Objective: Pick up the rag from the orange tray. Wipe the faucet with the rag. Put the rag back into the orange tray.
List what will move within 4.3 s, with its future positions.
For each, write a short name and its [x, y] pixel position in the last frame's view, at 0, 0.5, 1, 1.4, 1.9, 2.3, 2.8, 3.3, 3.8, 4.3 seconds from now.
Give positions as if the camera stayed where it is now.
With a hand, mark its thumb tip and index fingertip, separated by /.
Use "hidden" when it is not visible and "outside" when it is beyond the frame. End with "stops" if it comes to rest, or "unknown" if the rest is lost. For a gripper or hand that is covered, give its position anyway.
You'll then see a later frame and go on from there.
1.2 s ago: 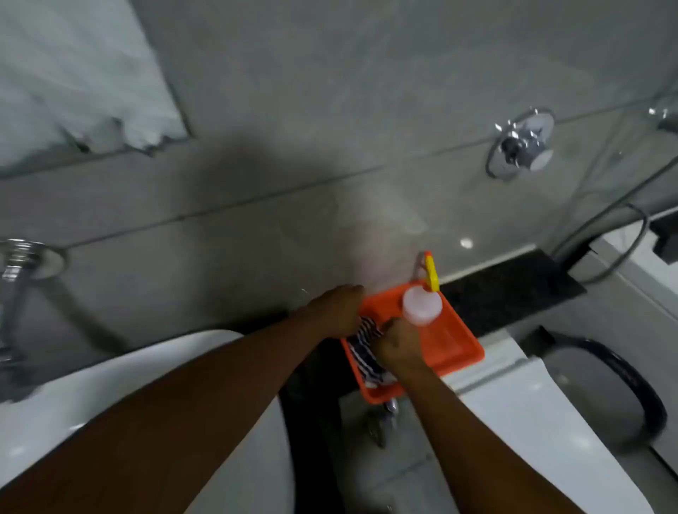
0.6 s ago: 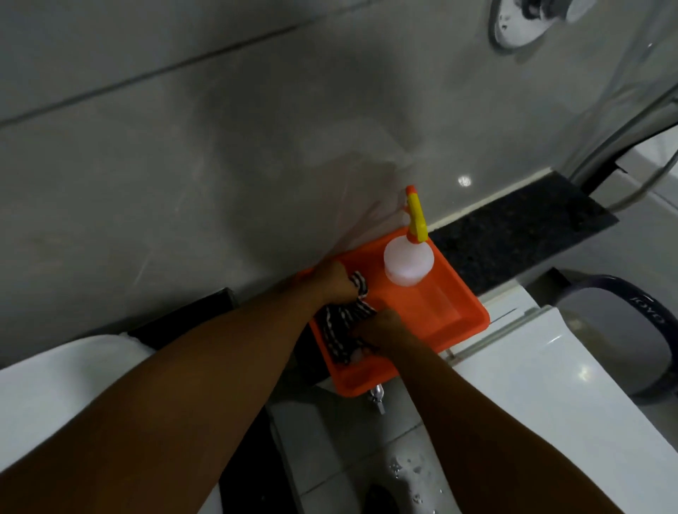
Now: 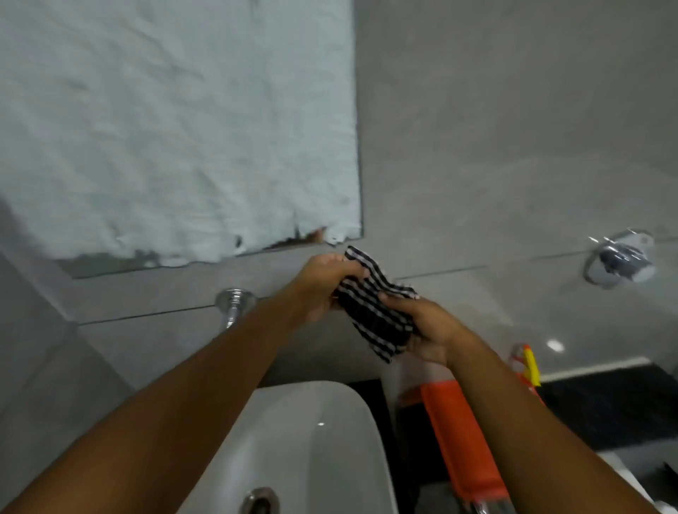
black and white checked rag: [375, 304] [220, 306] [230, 313] [232, 312] [229, 380] [238, 314] [227, 375] [299, 432] [459, 427] [448, 418]
left hand: [369, 276]/[363, 274] [194, 306]/[169, 306] [232, 303]/[241, 320] [235, 296]/[250, 307] [235, 377]/[212, 373] [246, 303]/[243, 308] [236, 379]/[224, 365] [283, 419]/[289, 409] [453, 402]/[454, 383] [437, 404]/[437, 385]
right hand: [377, 300]/[363, 298] [230, 298]/[245, 294] [277, 300]/[271, 263] [276, 299]/[271, 263] [276, 298]/[270, 262] [274, 300]/[270, 262] [262, 317]/[269, 276] [302, 407]/[305, 414] [470, 421]/[462, 427] [446, 404]/[460, 393]

